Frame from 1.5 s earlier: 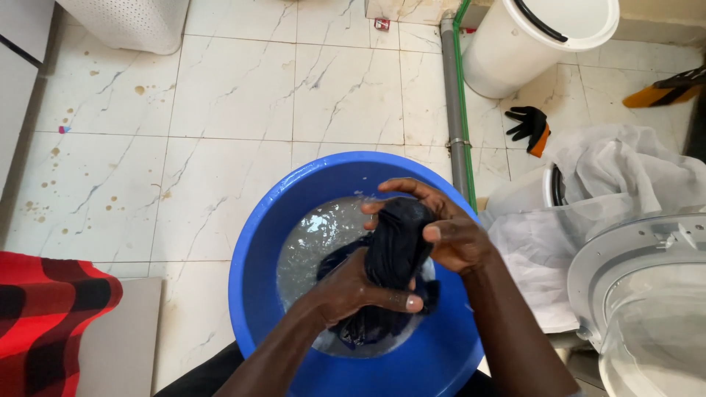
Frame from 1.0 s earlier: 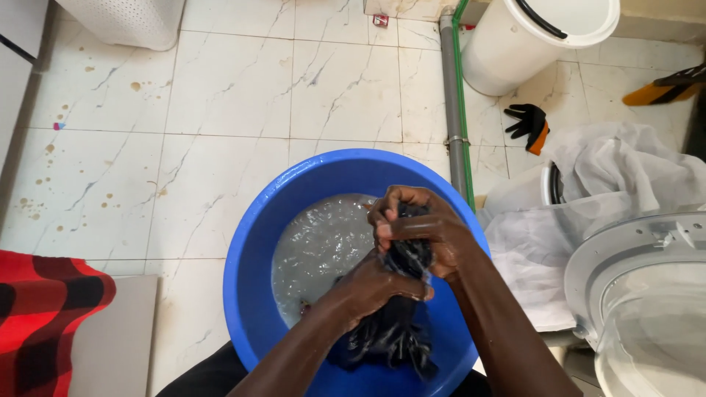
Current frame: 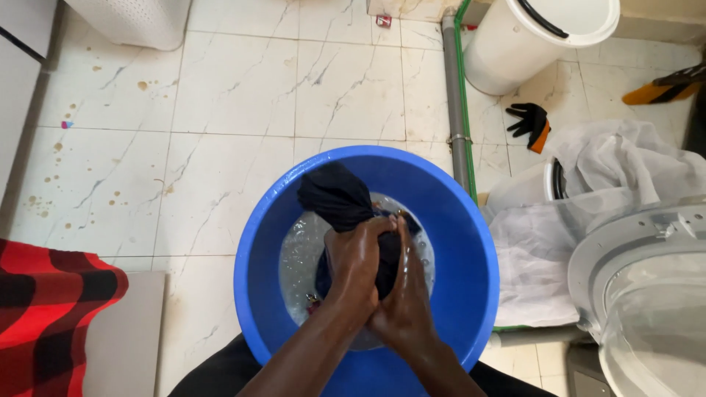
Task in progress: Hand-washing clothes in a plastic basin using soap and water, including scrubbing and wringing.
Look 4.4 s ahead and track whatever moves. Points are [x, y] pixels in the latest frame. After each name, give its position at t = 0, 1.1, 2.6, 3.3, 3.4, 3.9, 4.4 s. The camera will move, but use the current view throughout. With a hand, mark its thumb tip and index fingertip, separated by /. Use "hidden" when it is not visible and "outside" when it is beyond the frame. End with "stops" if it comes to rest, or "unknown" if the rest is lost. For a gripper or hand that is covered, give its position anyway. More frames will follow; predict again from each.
dark navy trousers: [355, 221] [407, 238] [357, 206] [404, 217] [403, 228] [428, 211] [418, 218]
left hand: [390, 223]/[380, 223] [391, 228]/[401, 248] [400, 213]/[401, 209] [439, 236]/[442, 223] [437, 241]/[437, 220] [430, 295]/[430, 246] [435, 288]/[412, 259]
right hand: [349, 297]/[399, 221] [393, 297]/[390, 253] [376, 259]/[399, 208] [385, 291]/[384, 257] [397, 286]/[395, 234] [399, 244]/[406, 217] [380, 229]/[398, 225]

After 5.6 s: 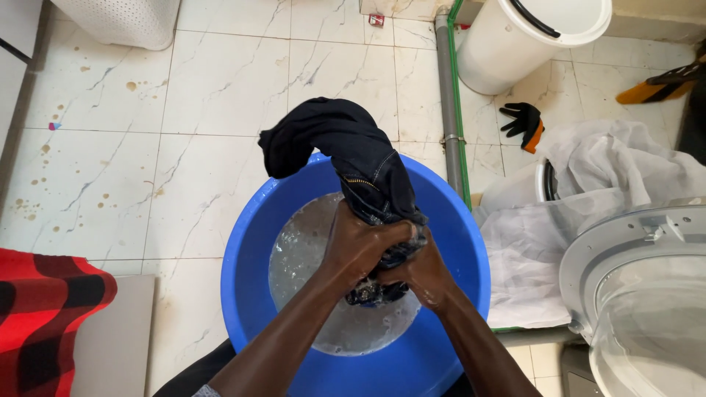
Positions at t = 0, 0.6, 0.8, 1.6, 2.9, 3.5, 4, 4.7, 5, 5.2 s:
dark navy trousers: [364, 176] [410, 158] [417, 159] [406, 159] [416, 202] [429, 188] [431, 191] [447, 216] [524, 256] [657, 337]
left hand: [408, 229]/[407, 213] [389, 222]/[410, 223] [418, 266]/[427, 250] [405, 254]/[388, 221] [425, 287]/[390, 241] [399, 269]/[376, 231] [380, 260]/[372, 214] [453, 265]/[437, 198] [556, 313]/[536, 206] outside/[684, 191]
right hand: [365, 275]/[372, 235] [405, 275]/[396, 232] [399, 254]/[394, 210] [398, 245]/[406, 202] [369, 232]/[391, 196] [365, 211]/[408, 187] [397, 205]/[427, 180] [453, 275]/[486, 256] [495, 372]/[642, 199] outside

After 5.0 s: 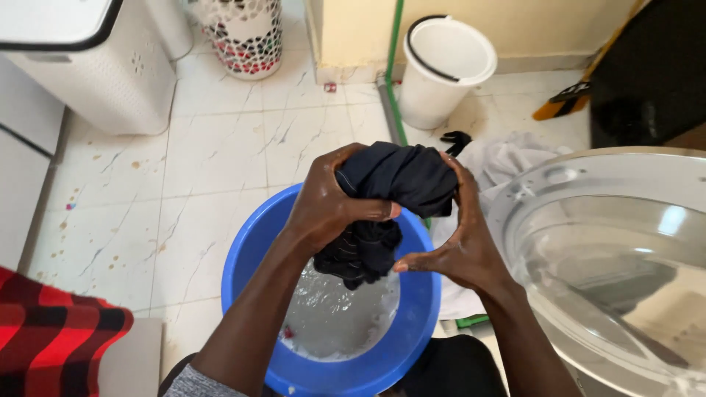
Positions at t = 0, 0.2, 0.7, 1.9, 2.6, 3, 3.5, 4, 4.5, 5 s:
dark navy trousers: [386, 193] [436, 209] [679, 358] hidden hidden hidden hidden hidden hidden hidden
cream bar of soap: hidden hidden hidden hidden hidden hidden hidden [329, 274] [334, 256] [329, 231]
black sock: hidden hidden hidden hidden hidden hidden hidden [312, 283] [310, 259] [306, 251]
grey and green sock: hidden hidden hidden hidden hidden hidden hidden hidden [324, 244] [309, 233]
left hand: [400, 216]/[389, 165] [468, 189]/[439, 140] outside [582, 310]/[562, 308] [295, 237]/[298, 245] [310, 234]/[303, 244] [308, 291]/[292, 294] [306, 274]/[303, 284] [314, 227]/[312, 250] [303, 225]/[306, 235]
right hand: [385, 269]/[442, 154] [398, 308]/[492, 166] outside [622, 350]/[609, 334] [323, 274]/[327, 265] [326, 306]/[333, 303] [334, 328]/[345, 328] [326, 282]/[327, 280] [322, 276]/[329, 257] [313, 248]/[322, 230]

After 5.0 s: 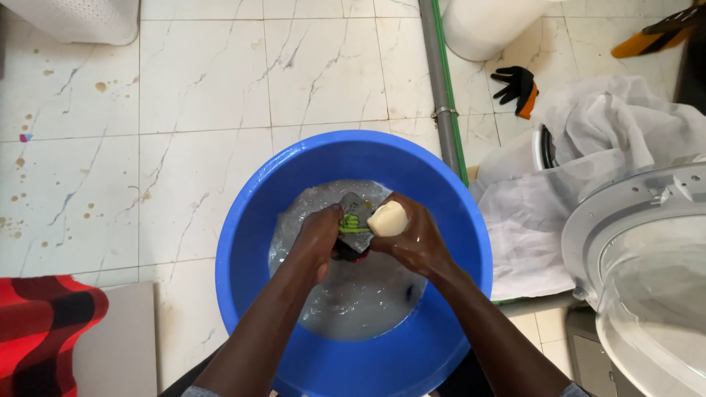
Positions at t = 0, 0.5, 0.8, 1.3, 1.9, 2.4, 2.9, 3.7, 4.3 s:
cream bar of soap: [387, 219] [417, 214] [398, 251] [391, 260] [403, 248] [412, 238] [386, 223] [370, 241] [387, 209]
black sock: [349, 250] [395, 223] [398, 231] [391, 230] [386, 231] [381, 232] [366, 237] [357, 229] [372, 226]
grey and green sock: [354, 221] [346, 215] [334, 211] hidden hidden hidden hidden hidden hidden
left hand: [346, 208]/[347, 218] [337, 207]/[337, 201] [342, 204]/[323, 196] [339, 231]/[321, 229] [340, 273]/[324, 270] [332, 268]/[312, 255] [354, 229]/[360, 238] [363, 208]/[374, 217] [371, 235]/[377, 219]
right hand: [362, 248]/[374, 216] [409, 238]/[403, 220] [396, 259]/[388, 239] [367, 250]/[369, 240] [392, 257]/[398, 231] [398, 225]/[393, 216] [370, 218]/[376, 217] [365, 216]/[377, 212] [392, 176]/[391, 181]

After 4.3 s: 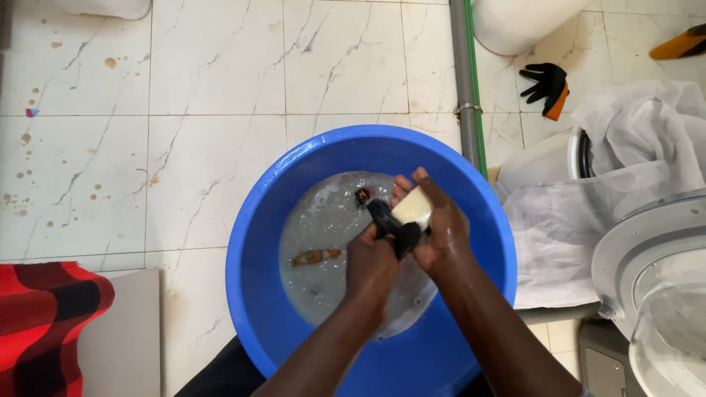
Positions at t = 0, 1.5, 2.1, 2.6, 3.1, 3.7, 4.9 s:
cream bar of soap: [411, 210] [395, 260] [466, 263] [465, 263] [438, 240] [434, 242] [390, 230]
black sock: [394, 227] [368, 206] [393, 223] [369, 226] [382, 234] [379, 237] [354, 226]
red and white patterned sock: [362, 196] [362, 196] [362, 196] [395, 194] [397, 204] [398, 201] [356, 203]
yellow and brown patterned sock: [412, 208] [412, 208] [434, 228] [427, 228] [414, 244] [385, 260] hidden
left hand: [394, 238]/[400, 220] [349, 194]/[360, 194] [389, 198]/[375, 208] [386, 214]/[381, 214] [397, 203]/[388, 217] [399, 192]/[392, 202] [352, 202]/[369, 197]
right hand: [420, 175]/[417, 178] [392, 267]/[396, 255] [424, 246]/[421, 212] [442, 244]/[415, 204] [402, 218]/[403, 203] [407, 193]/[395, 196] [389, 240]/[390, 221]

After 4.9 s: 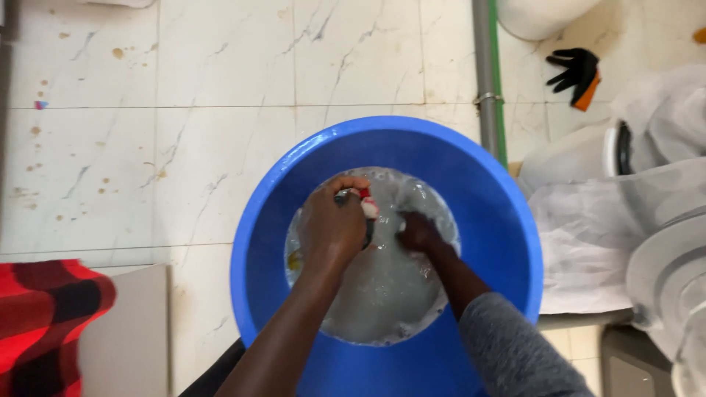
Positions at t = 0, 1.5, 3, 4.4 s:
cream bar of soap: [402, 226] [474, 244] [415, 246] [444, 208]
black sock: [364, 226] [399, 233] hidden [419, 288]
red and white patterned sock: [366, 203] [411, 183] [384, 323] hidden
yellow and brown patterned sock: hidden [395, 201] [388, 178] [419, 190]
left hand: [363, 201]/[380, 195] [431, 235]/[423, 240] [409, 231]/[405, 201] [420, 188]/[422, 214]
right hand: [400, 237]/[401, 217] [448, 205]/[432, 191] [378, 254]/[399, 234] [439, 172]/[436, 179]

